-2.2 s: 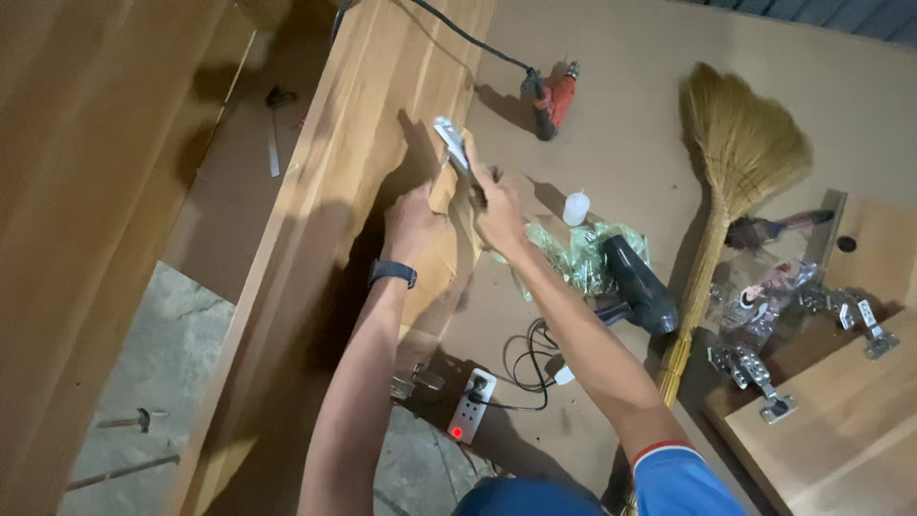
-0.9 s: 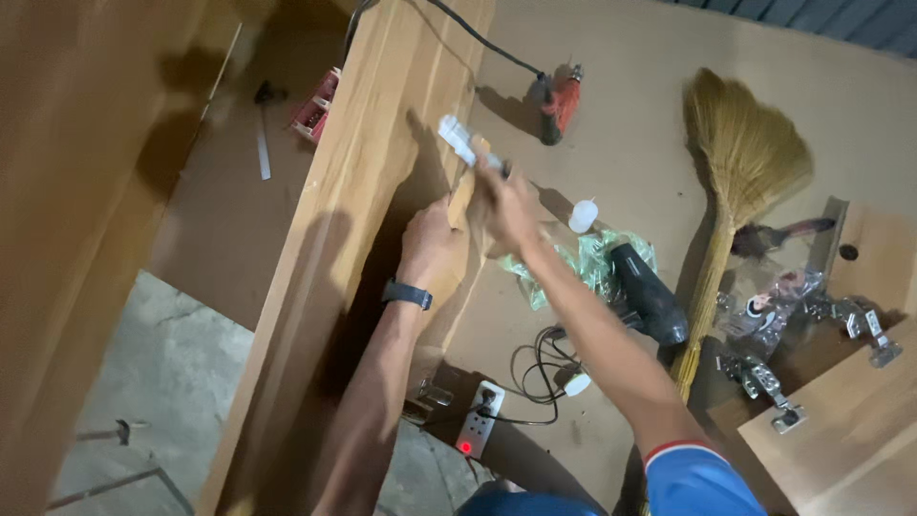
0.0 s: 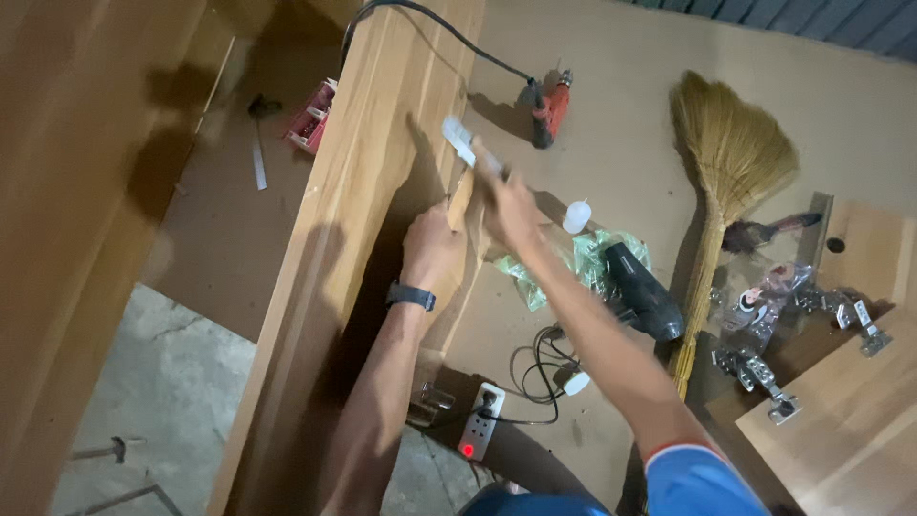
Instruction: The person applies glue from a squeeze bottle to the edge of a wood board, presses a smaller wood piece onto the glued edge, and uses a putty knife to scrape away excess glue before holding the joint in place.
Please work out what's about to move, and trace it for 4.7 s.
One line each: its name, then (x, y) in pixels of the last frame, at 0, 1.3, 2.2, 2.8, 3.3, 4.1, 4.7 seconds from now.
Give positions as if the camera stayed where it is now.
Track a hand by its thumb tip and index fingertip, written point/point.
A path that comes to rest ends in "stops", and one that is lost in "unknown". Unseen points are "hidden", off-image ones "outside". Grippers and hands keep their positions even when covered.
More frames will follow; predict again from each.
silver and black utility knife: (480, 161) (559, 354) (612, 396) (590, 392) (589, 397) (587, 407) (587, 407)
left hand: (454, 231)/(448, 202) (463, 141)/(441, 180) (473, 147)/(483, 144) (464, 169)/(473, 135) (472, 151)/(483, 152) (470, 259)/(462, 238) (470, 266)/(471, 249)
right hand: (488, 186)/(473, 144) (555, 369)/(568, 344) (603, 409)/(621, 387) (587, 430)/(607, 391) (581, 421)/(609, 392) (457, 205)/(487, 141) (507, 142)/(481, 168)

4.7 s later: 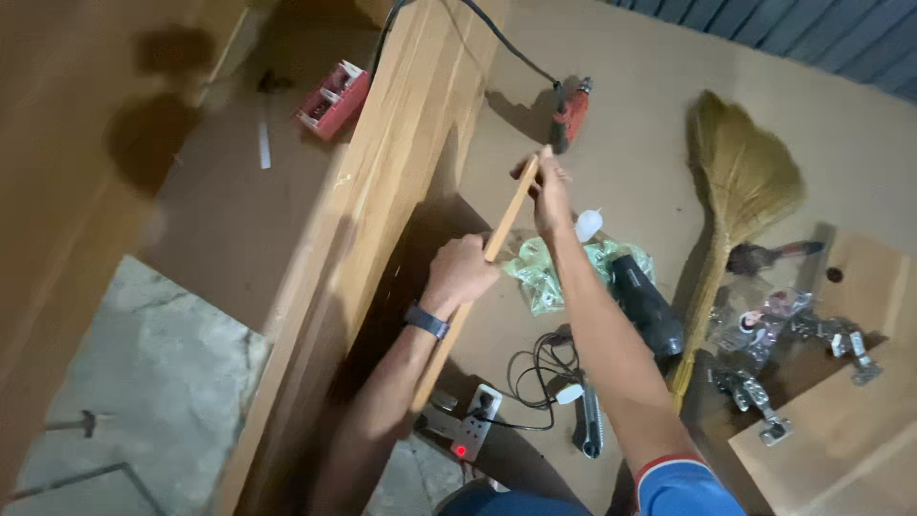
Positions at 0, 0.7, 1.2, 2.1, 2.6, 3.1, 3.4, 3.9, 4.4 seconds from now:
small wooden door panel with hinges: (476, 282) (504, 310) (507, 310) (499, 308) (476, 295) (480, 281) (478, 266) (459, 288) (482, 312)
silver and black utility knife: (590, 420) (590, 420) (590, 420) (590, 420) (590, 420) (590, 420) (591, 403) (608, 403) (560, 336)
left hand: (500, 270)/(499, 252) (533, 290)/(520, 279) (535, 293)/(524, 280) (525, 290)/(516, 272) (530, 246)/(509, 214) (538, 145)/(535, 144) (519, 148)/(524, 155) (481, 255)/(472, 212) (501, 312)/(495, 275)
right hand: (544, 145)/(513, 169) (573, 180)/(564, 161) (581, 171)/(558, 168) (564, 169)/(550, 169) (564, 139)/(546, 165) (644, 414)/(648, 401) (581, 426)/(600, 400) (595, 403)/(608, 378) (579, 336)/(562, 330)

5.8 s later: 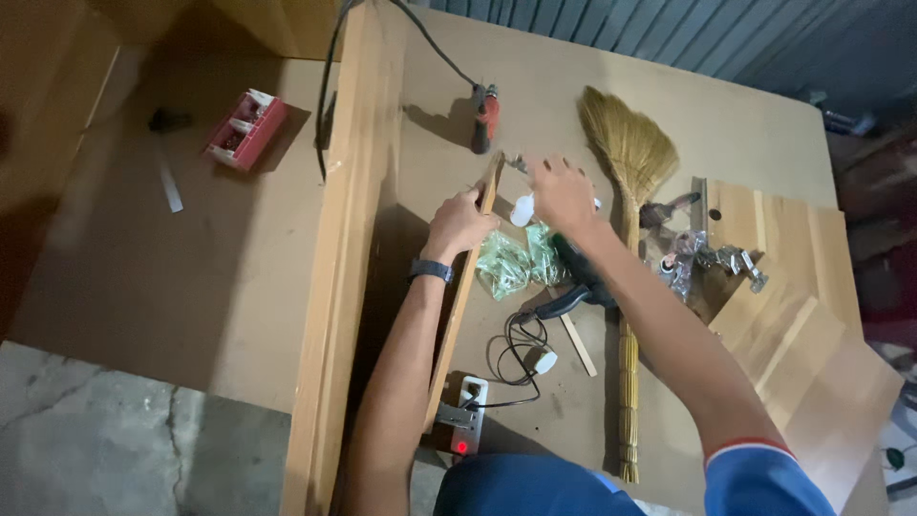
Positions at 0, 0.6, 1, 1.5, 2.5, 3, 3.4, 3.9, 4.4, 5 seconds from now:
small wooden door panel with hinges: (464, 280) (461, 282) (459, 282) (452, 282) (415, 268) (425, 279) (450, 268) (427, 268) (442, 273) (449, 269)
silver and black utility knife: (552, 181) (547, 182) (562, 227) (555, 236) (588, 368) (574, 363) (569, 360) stops
left hand: (497, 220)/(482, 191) (495, 221)/(479, 193) (492, 222)/(477, 193) (495, 207)/(471, 172) (415, 151)/(419, 143) (417, 153)/(427, 149) (469, 144)/(452, 140) (444, 142)/(434, 141) (451, 167)/(449, 171) (453, 184)/(462, 138)
right hand: (529, 179)/(526, 163) (534, 170)/(533, 153) (559, 209)/(550, 208) (553, 217)/(548, 224) (579, 380)/(596, 356) (569, 384)/(588, 355) stops

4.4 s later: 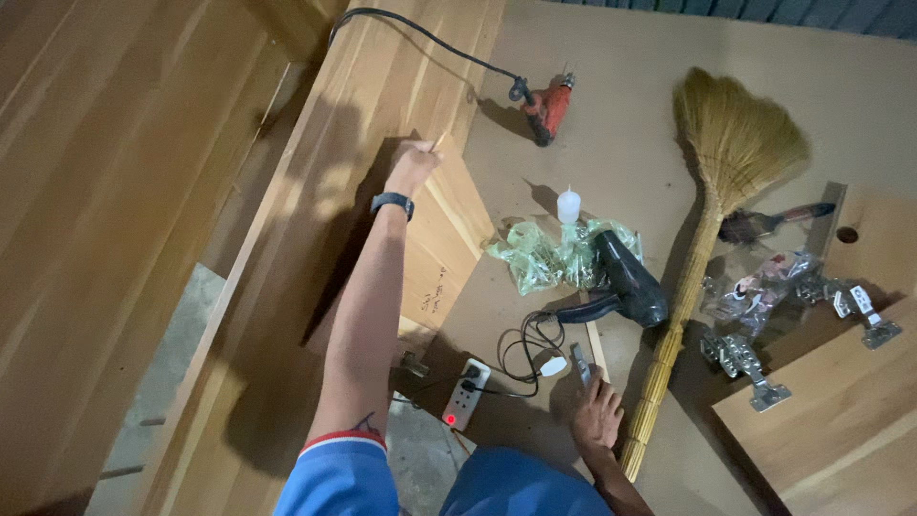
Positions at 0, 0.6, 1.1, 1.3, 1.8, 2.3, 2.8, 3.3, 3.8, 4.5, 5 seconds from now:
left hand: (438, 159)/(434, 162) (418, 173)/(437, 131) (427, 150)/(404, 167) (426, 154)/(413, 165) (437, 147)/(432, 135) (434, 145)/(427, 148) (431, 131)/(420, 137) (428, 138)/(423, 145) (428, 143)/(445, 131) (430, 141)/(446, 135) (435, 129)/(438, 134)

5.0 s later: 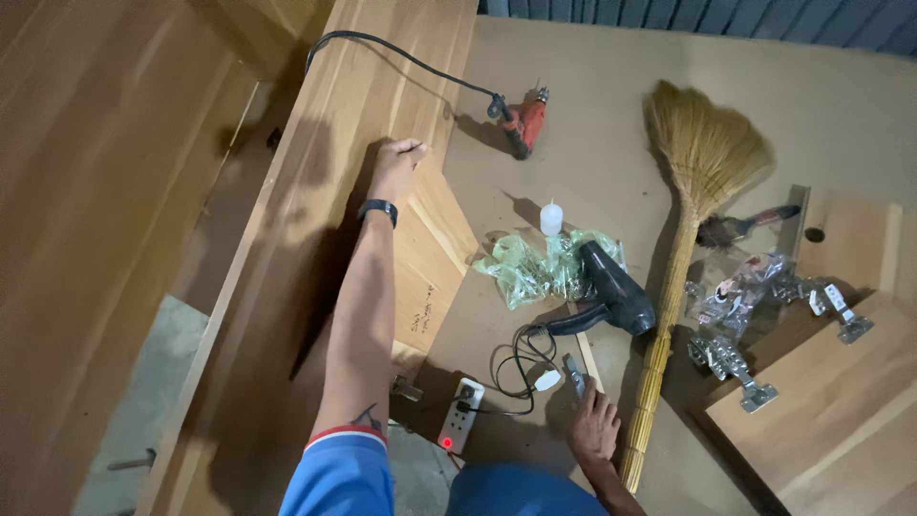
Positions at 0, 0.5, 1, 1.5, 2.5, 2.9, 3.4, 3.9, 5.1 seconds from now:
silver and black utility knife: (577, 380) (530, 325) (491, 170) (486, 165) (489, 180) (488, 182) (480, 178) (493, 169) (476, 182)
left hand: (427, 148)/(430, 153) (422, 202)/(403, 196) (421, 239)/(420, 230) (417, 237)/(417, 215) (425, 242)/(421, 218) (430, 241)/(425, 220) stops
right hand: (572, 414)/(594, 378) (513, 306)/(532, 293) (466, 160)/(464, 142) (476, 163)/(444, 135) (469, 178)/(444, 156) (464, 175)/(444, 159) (456, 170)/(442, 156) (470, 167)/(445, 148) (461, 183)/(426, 158)

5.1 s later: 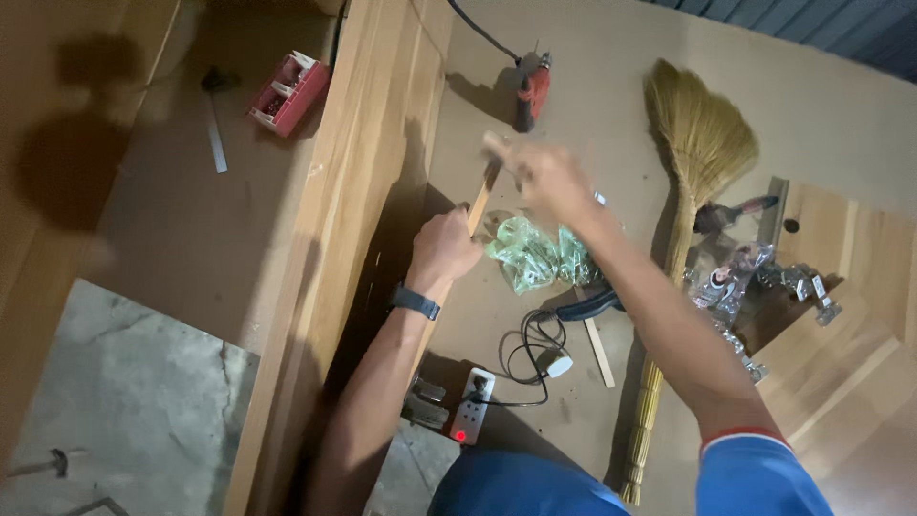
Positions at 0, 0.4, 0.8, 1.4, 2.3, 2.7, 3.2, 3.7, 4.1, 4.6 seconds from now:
small wooden door panel with hinges: (451, 267) (451, 274) (444, 279) (447, 277) (438, 281) (439, 286) (440, 280) (433, 275) (430, 281) (439, 277)
silver and black utility knife: (545, 176) (548, 167) (507, 246) (545, 154) (498, 313) (501, 297) (495, 287) (476, 385) (472, 368) (461, 375)
left hand: (479, 242)/(469, 214) (467, 273)/(449, 241) (406, 392)/(390, 346) (402, 397)/(409, 354) (413, 387)/(399, 365) (410, 389)/(395, 366) (414, 386)/(398, 366) (412, 378)/(395, 361) (410, 384)/(393, 367) (411, 384)/(386, 373)
right hand: (523, 175)/(486, 144) (530, 150)/(502, 118) (489, 232)/(468, 225) (524, 144)/(498, 109) (475, 310)/(444, 291) (475, 291)/(470, 284) (470, 279)/(456, 266) (469, 400)/(467, 400) (455, 381)/(434, 371) (428, 378)/(409, 368)

